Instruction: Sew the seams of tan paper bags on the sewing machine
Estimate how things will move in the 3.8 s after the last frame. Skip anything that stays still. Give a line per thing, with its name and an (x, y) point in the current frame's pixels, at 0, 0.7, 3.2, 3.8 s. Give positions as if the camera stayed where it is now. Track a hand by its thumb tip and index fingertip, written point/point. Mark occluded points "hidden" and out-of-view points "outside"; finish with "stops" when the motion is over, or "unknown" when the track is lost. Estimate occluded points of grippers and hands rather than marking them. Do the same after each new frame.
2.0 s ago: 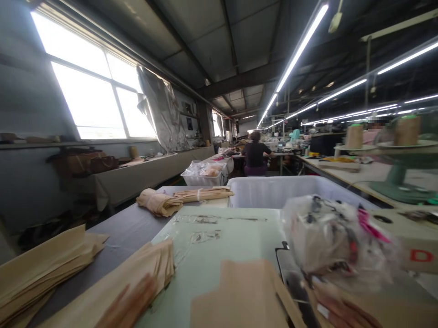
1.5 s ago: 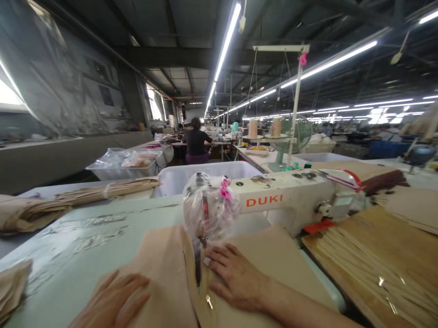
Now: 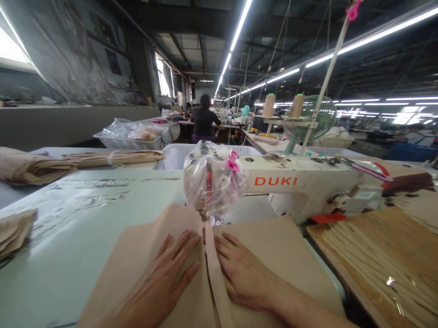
tan bag panel with zipper seam: (209, 269) (207, 269) (222, 281) (215, 290)
left hand: (195, 266)/(200, 237) (194, 271)/(203, 242) outside/(169, 312) outside/(188, 298)
right hand: (215, 274)/(199, 253) (216, 270)/(203, 260) outside/(215, 324) outside

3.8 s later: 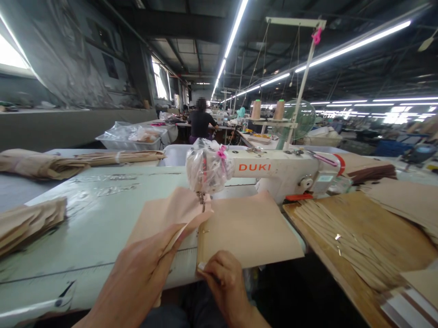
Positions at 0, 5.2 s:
tan bag panel with zipper seam: (209, 232) (200, 208)
right hand: (201, 266)/(202, 273) (214, 200)/(205, 194)

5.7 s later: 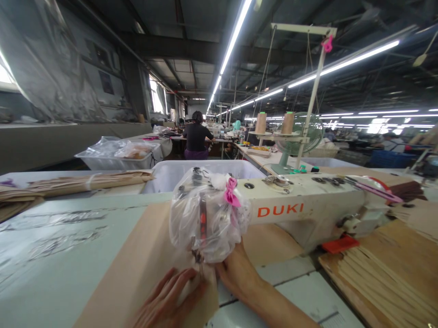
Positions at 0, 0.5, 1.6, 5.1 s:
tan bag panel with zipper seam: (185, 266) (169, 254) (167, 247) (242, 256)
left hand: outside/(209, 284) (199, 327)/(207, 266) (197, 323)/(207, 265) (190, 267)/(193, 265)

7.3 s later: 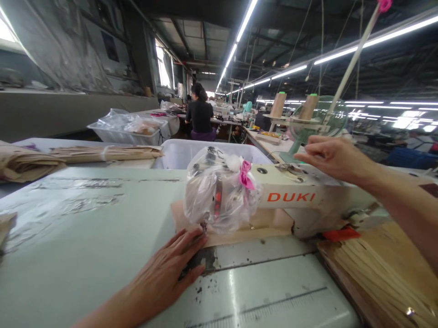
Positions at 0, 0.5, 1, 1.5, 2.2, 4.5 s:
tan bag panel with zipper seam: (236, 234) (233, 234) (236, 232) (250, 225) (247, 223) (267, 317)

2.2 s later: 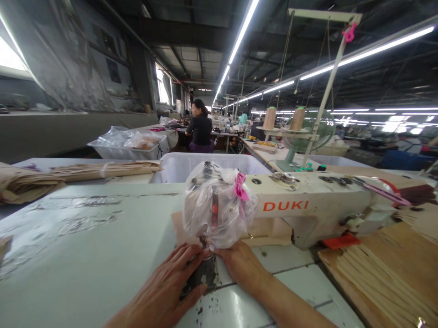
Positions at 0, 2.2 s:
tan bag panel with zipper seam: (246, 234) outside
right hand: (214, 253)/(203, 238) outside

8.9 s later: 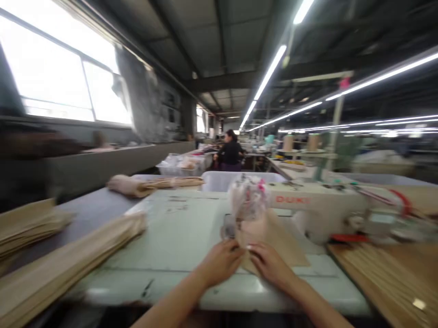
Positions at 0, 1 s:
right hand: (251, 258)/(248, 250) (252, 251)/(245, 242)

